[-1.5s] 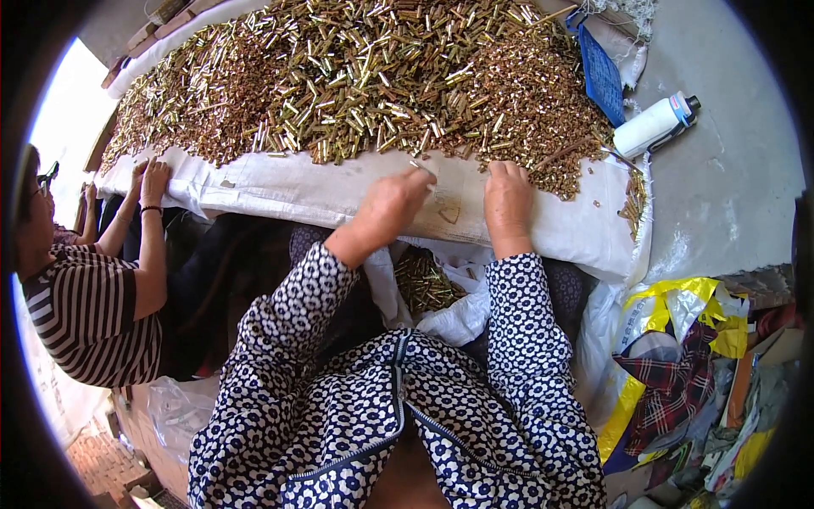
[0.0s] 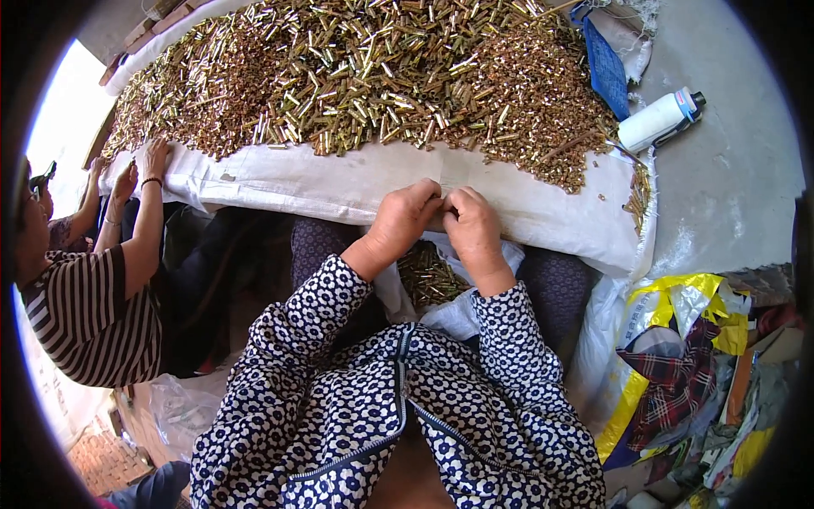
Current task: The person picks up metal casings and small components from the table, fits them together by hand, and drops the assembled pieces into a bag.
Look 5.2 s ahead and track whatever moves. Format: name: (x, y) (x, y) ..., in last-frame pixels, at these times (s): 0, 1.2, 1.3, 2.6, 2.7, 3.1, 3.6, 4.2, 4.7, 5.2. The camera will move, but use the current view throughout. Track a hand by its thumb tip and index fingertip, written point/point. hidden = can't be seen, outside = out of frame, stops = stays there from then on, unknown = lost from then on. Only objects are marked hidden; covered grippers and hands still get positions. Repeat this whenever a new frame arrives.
brass metal casing: hidden hidden hidden hidden hidden hidden (421, 152) (426, 191) (430, 193) (457, 202)
left hand: (437, 202)/(435, 193) (408, 171)/(412, 170) (409, 173)/(412, 172) (440, 204)/(439, 195) (443, 216)/(442, 206) (433, 135)/(430, 126) (416, 157)/(420, 143) (412, 184)/(416, 183) (415, 186)/(421, 186) (440, 210)/(445, 202)
right hand: (450, 210)/(448, 206) (436, 197)/(437, 193) (435, 199)/(435, 194) (513, 179)/(518, 165) (516, 177)/(520, 162) (502, 179)/(499, 171) (492, 182)/(491, 175) (440, 204)/(441, 193) (444, 203)/(444, 199) (468, 203)/(467, 197)

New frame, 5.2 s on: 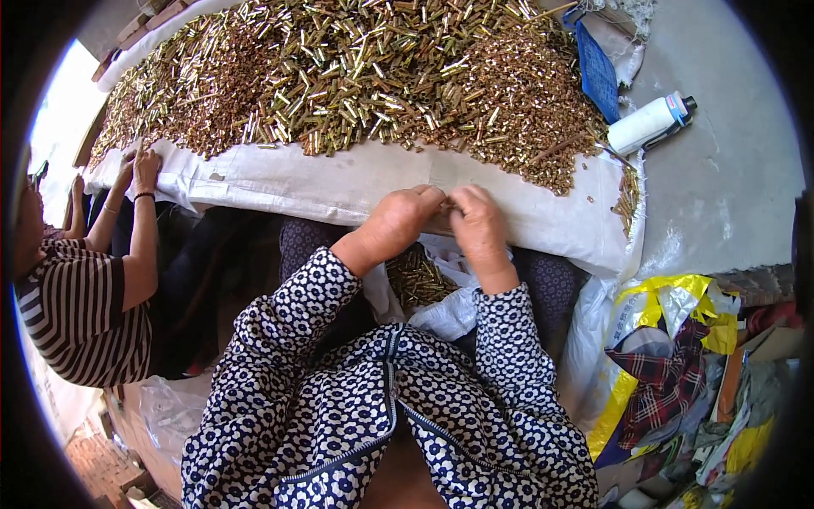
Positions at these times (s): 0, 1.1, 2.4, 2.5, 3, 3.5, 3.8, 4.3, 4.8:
brass metal casing: hidden hidden hidden hidden hidden hidden hidden (398, 172) (403, 197)
left hand: (430, 211)/(435, 203) (379, 137)/(382, 129) (401, 186)/(402, 185) (404, 186)/(405, 185) (428, 209)/(427, 203) (389, 134)/(394, 129) (390, 129)/(392, 126) (394, 178)/(394, 171) (405, 204)/(409, 196)
right hand: (458, 205)/(457, 199) (488, 179)/(488, 176) (423, 207)/(426, 200) (426, 207)/(429, 199) (478, 181)/(480, 168) (481, 169)/(480, 161) (481, 172)/(481, 169) (432, 192)/(434, 185) (425, 200)/(425, 195)

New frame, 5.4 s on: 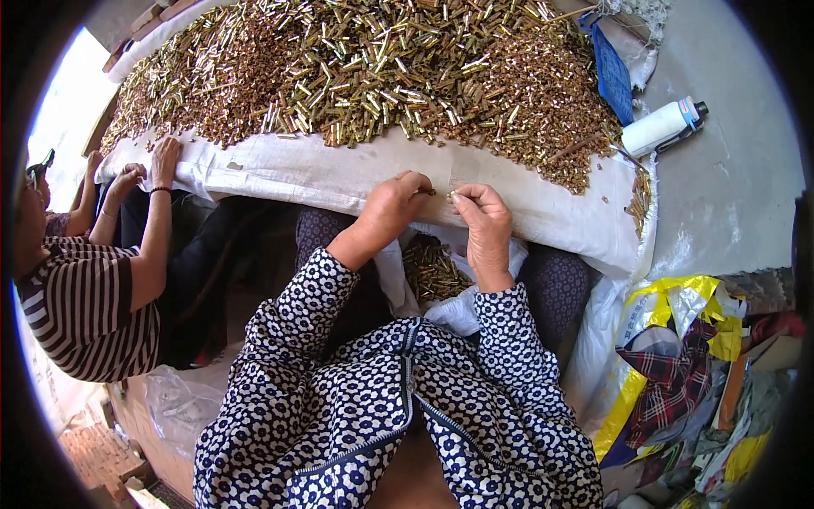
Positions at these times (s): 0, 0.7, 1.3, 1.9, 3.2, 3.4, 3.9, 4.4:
left hand: (424, 196)/(425, 188) (427, 195)/(431, 193) (428, 189)/(430, 194) (436, 189)/(436, 192) (455, 199)/(461, 192) (450, 199)/(448, 194) (420, 133)/(421, 131) (434, 194)/(434, 189)
right hand: (456, 197)/(456, 191) (451, 196)/(449, 191) (452, 198)/(448, 193) (451, 198)/(452, 195) (536, 183)/(541, 173) (520, 176)/(520, 167) (510, 176)/(508, 171) (456, 194)/(457, 183)

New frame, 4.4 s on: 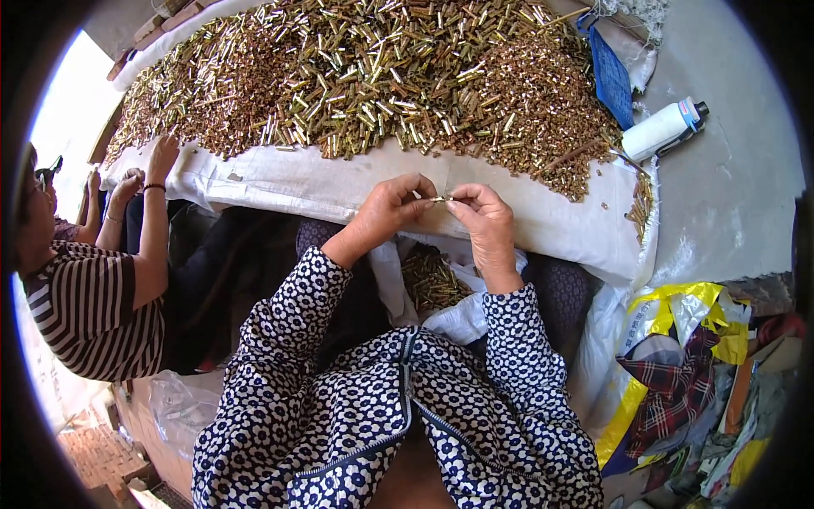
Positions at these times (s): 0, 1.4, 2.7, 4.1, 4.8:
small copper component: hidden hidden hidden (452, 195) (437, 201)
left hand: (429, 205)/(429, 200) (446, 211)/(446, 206) (395, 141)/(396, 143) (377, 136)/(380, 125) (404, 171)/(408, 164)
right hand: (451, 204)/(452, 193) (505, 178)/(504, 171) (482, 190)/(483, 184) (458, 199)/(458, 195) (441, 206)/(441, 199)

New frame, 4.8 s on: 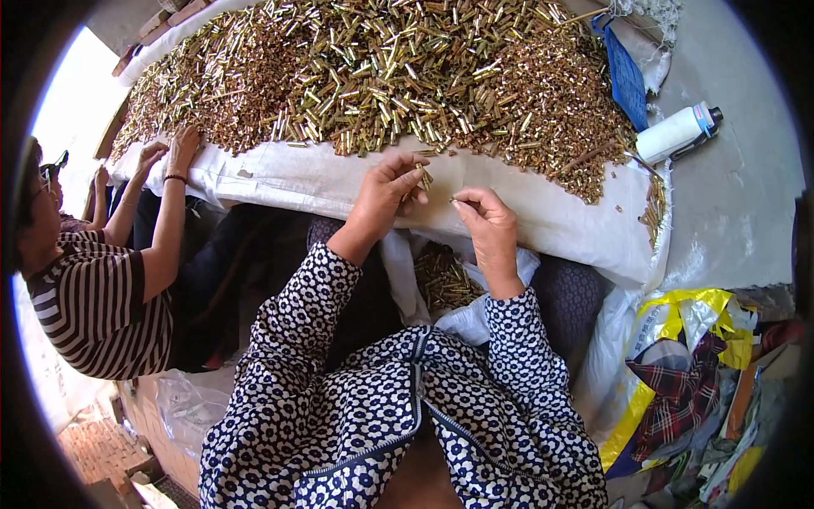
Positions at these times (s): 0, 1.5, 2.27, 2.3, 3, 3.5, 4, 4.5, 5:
brass metal casing: (424, 176) (464, 206) hidden hidden hidden hidden hidden hidden hidden
brass metal casing: hidden hidden hidden hidden (427, 178) (435, 192) (444, 200) (447, 197) hidden
small copper component: hidden hidden hidden hidden (493, 193) (464, 200) (455, 201) hidden hidden
left hand: (420, 169)/(424, 162) (460, 209)/(456, 201) (386, 132)/(378, 123) (389, 136)/(382, 128) (418, 177)/(420, 173) (434, 199)/(433, 191) (439, 205)/(440, 198) (440, 200)/(441, 195) (457, 208)/(461, 202)
right hand: (457, 205)/(458, 198) (481, 210)/(480, 202) (519, 182)/(519, 180) (518, 183)/(518, 181) (497, 198)/(496, 190) (467, 207)/(469, 197) (459, 205)/(460, 198) (460, 203)/(461, 197) (511, 174)/(511, 160)

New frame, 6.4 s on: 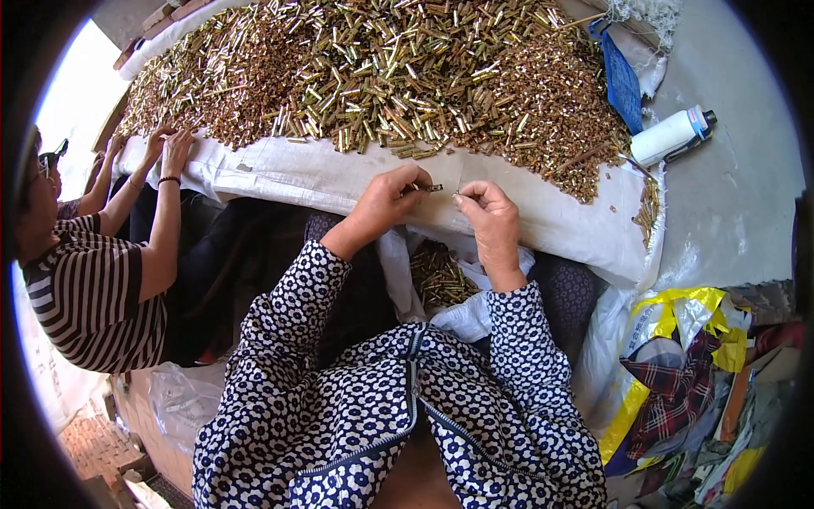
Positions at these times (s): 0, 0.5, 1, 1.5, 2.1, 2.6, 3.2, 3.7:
brass metal casing: (430, 188) (442, 198) (444, 199) (448, 197) hidden hidden hidden hidden
left hand: (423, 197)/(426, 187) (433, 205)/(436, 201) (433, 203)/(437, 199) (443, 197)/(445, 192) (457, 235)/(465, 225) (419, 156)/(417, 152) (405, 151)/(404, 147) (419, 183)/(420, 175)
right hand: (458, 198)/(460, 195) (459, 205)/(458, 198) (460, 205)/(461, 197) (460, 207)/(463, 203) (541, 193)/(550, 178) (511, 182)/(511, 174) (492, 189)/(487, 182) (454, 198)/(452, 189)

